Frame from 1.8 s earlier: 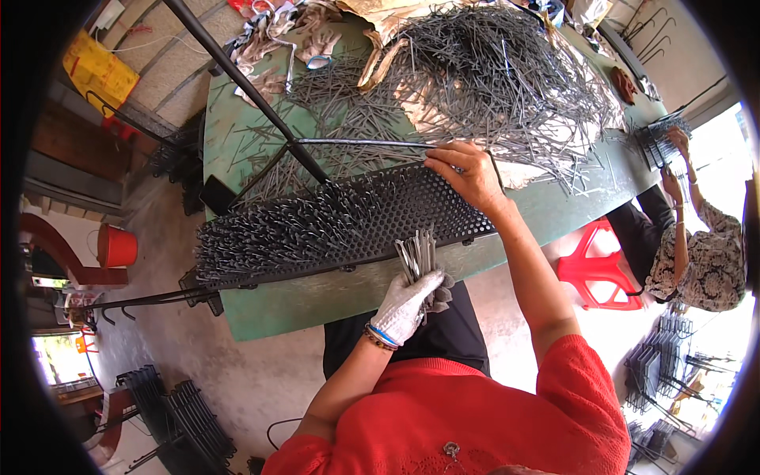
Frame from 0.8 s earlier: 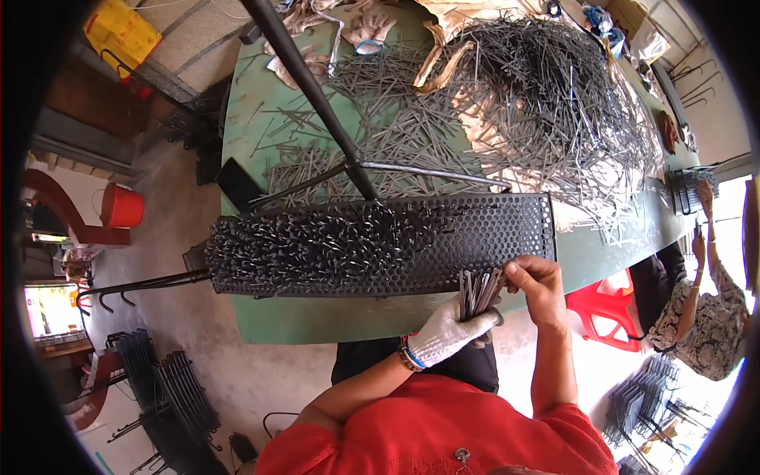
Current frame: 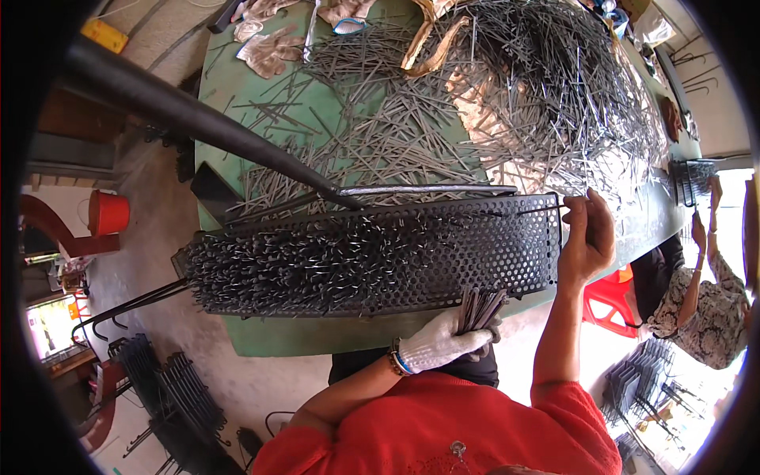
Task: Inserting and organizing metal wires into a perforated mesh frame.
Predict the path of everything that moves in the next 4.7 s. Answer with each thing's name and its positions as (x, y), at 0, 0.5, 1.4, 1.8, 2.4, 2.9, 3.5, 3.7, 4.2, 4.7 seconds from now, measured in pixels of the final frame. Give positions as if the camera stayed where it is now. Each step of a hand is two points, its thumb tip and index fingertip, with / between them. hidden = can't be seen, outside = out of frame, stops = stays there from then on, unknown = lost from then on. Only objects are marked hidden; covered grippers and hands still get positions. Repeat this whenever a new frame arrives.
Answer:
bundle of metal wires: (479, 313) (477, 310) (488, 307) (492, 316) (490, 325) (485, 313) stops
few thin metal wires: hidden hidden hidden hidden (506, 319) (546, 217) (537, 198) (536, 204) (520, 200) (515, 200)
left hand: (487, 336)/(498, 324) (489, 333)/(494, 323) (496, 333)/(498, 327) (499, 343)/(499, 338) (499, 348)/(495, 339) (492, 331)/(495, 327) (491, 331)/(491, 334) stops
right hand: (576, 206)/(589, 190) (563, 202)/(575, 187) (504, 291)/(500, 275) (502, 297)/(501, 289) (495, 317)/(492, 310) (573, 201)/(569, 193) (560, 185)/(560, 176) (557, 192)/(560, 183) (533, 196)/(536, 188) (528, 197)/(530, 184)

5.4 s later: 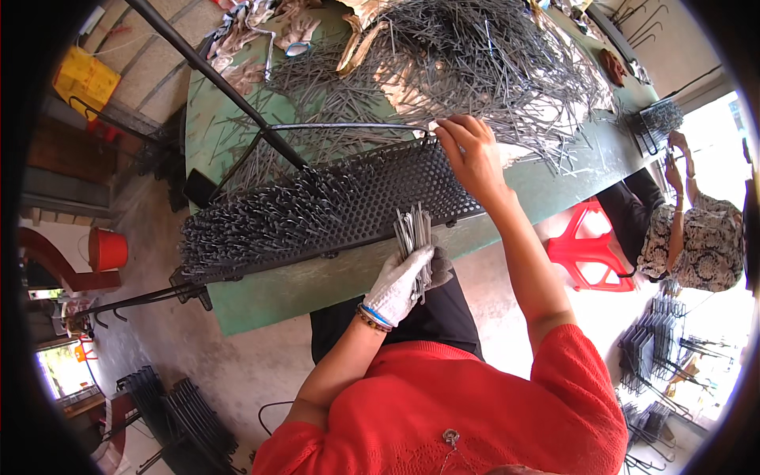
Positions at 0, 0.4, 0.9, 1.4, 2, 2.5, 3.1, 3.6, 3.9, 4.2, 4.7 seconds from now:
few thin metal wires: hidden hidden (436, 236) (435, 231) (450, 133) (445, 136) (446, 135) (439, 140) hidden hidden hidden
thin metal wire: hidden hidden hidden hidden hidden hidden hidden hidden (452, 193) (466, 131) (456, 130)
right hand: (439, 136)/(442, 126) (430, 219)/(436, 217) (438, 220)/(435, 213) (443, 221)/(440, 205) (466, 119)/(470, 104) (455, 122)/(454, 109) (458, 124)/(454, 113) (448, 155)/(452, 145) (457, 168)/(455, 163) (473, 115)/(476, 102) (465, 112)/(466, 104)

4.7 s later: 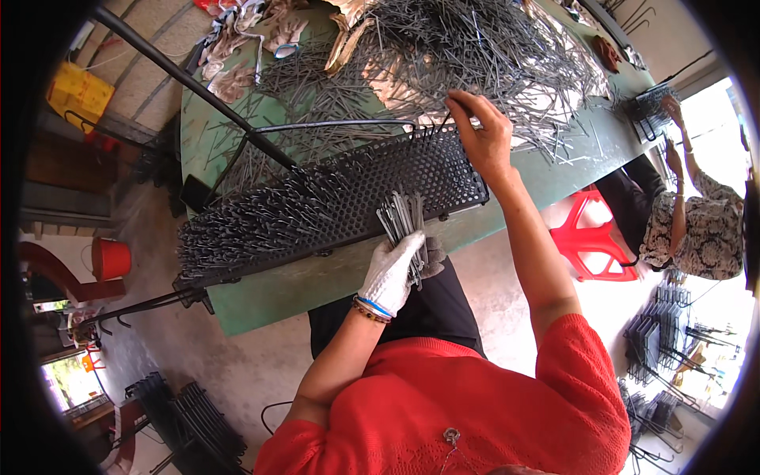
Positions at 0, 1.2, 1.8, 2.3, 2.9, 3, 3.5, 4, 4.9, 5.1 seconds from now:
bundle of metal wires: (405, 223) (397, 223) (404, 228) (403, 228) (406, 227) (406, 227) (411, 227) (401, 226) (386, 234) (382, 234)
few thin metal wires: hidden (429, 215) (457, 120) (450, 124) (447, 127) (449, 126) (449, 128) hidden hidden hidden
left hand: (418, 235)/(426, 234) (416, 231)/(424, 228) (421, 236)/(428, 237) (420, 237)/(428, 240) (423, 238)/(431, 241) (423, 238)/(431, 241) (425, 239)/(434, 242) (420, 239)/(427, 235) (404, 243)/(408, 238) (404, 246)/(408, 240)
right hand: (452, 104)/(452, 95) (433, 187)/(433, 191) (468, 106)/(467, 97) (455, 122)/(455, 113) (453, 127)/(453, 118) (455, 126)/(454, 118) (451, 134)/(455, 122) (423, 205)/(423, 205) (397, 125)/(394, 111) (388, 128)/(385, 116)

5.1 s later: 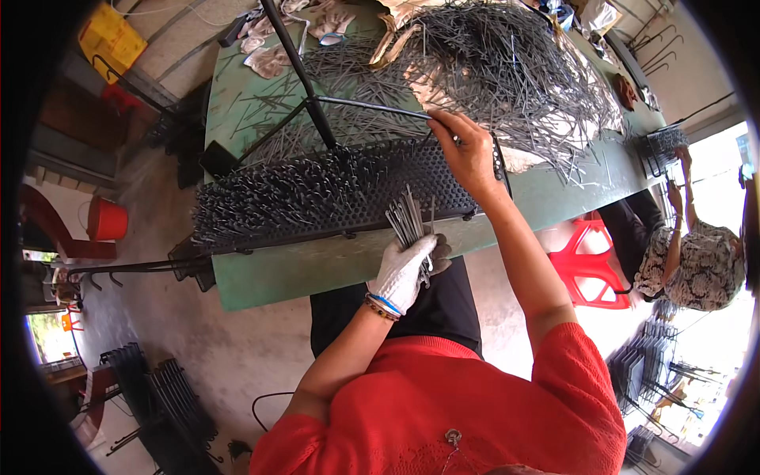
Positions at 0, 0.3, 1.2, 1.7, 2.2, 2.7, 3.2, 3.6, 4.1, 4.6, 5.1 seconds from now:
few thin metal wires: hidden hidden hidden hidden hidden hidden (440, 212) (438, 209) (452, 133) (446, 132) (445, 133)
right hand: (435, 125)/(435, 113) (425, 137)/(423, 126) (429, 197)/(431, 193) (452, 122)/(451, 113) (437, 124)/(437, 112) (435, 164)/(443, 160) (447, 190)/(446, 190) (453, 181)/(452, 181) (462, 126)/(463, 117) (455, 124)/(455, 117) (451, 128)/(453, 121)

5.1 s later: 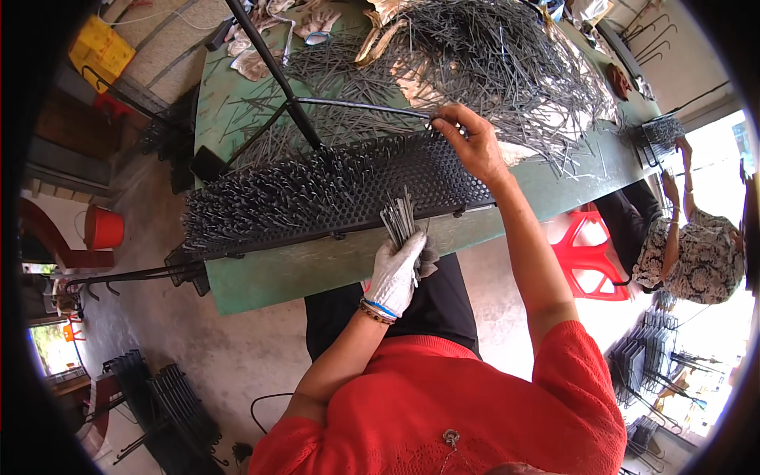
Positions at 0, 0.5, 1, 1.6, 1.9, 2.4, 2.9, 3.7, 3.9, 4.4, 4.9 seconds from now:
bundle of metal wires: (400, 223) (400, 222) (400, 222) (400, 222) (399, 222) (401, 222) (413, 222) (416, 220) (414, 219) (410, 217) (408, 226)
right hand: (438, 124)/(439, 117) (434, 126)/(435, 117) (438, 126)/(440, 117) (436, 124)/(439, 116) (436, 126)/(438, 114) (439, 128)/(435, 117) (442, 128)/(440, 116) (436, 136)/(434, 121) (427, 135)/(421, 123) (437, 141)/(438, 131) (423, 191)/(423, 201)

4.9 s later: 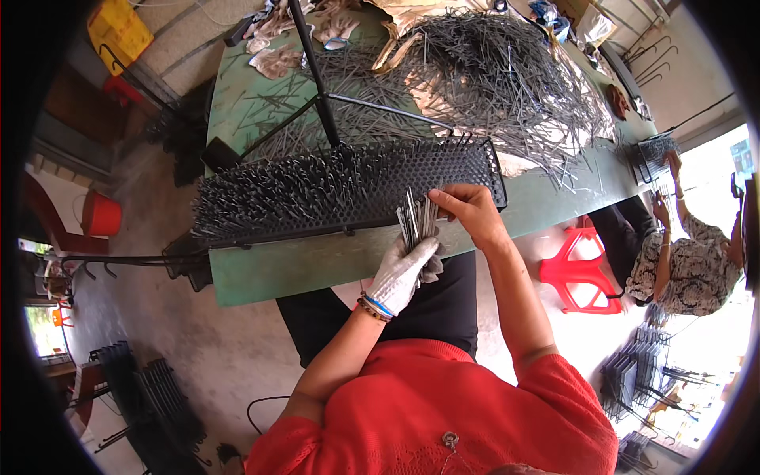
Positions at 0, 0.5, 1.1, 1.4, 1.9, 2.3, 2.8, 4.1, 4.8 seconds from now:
few thin metal wires: (432, 214) (440, 210) (447, 136) (434, 136) (427, 139) (422, 139) (417, 139) hidden hidden
right hand: (433, 193)/(432, 203) (444, 192)/(438, 201) (461, 135)/(465, 119) (439, 127)/(443, 113) (430, 132)/(433, 125) (428, 132)/(429, 128) (418, 135)/(422, 121) (430, 140)/(427, 127) (453, 137)/(453, 135)

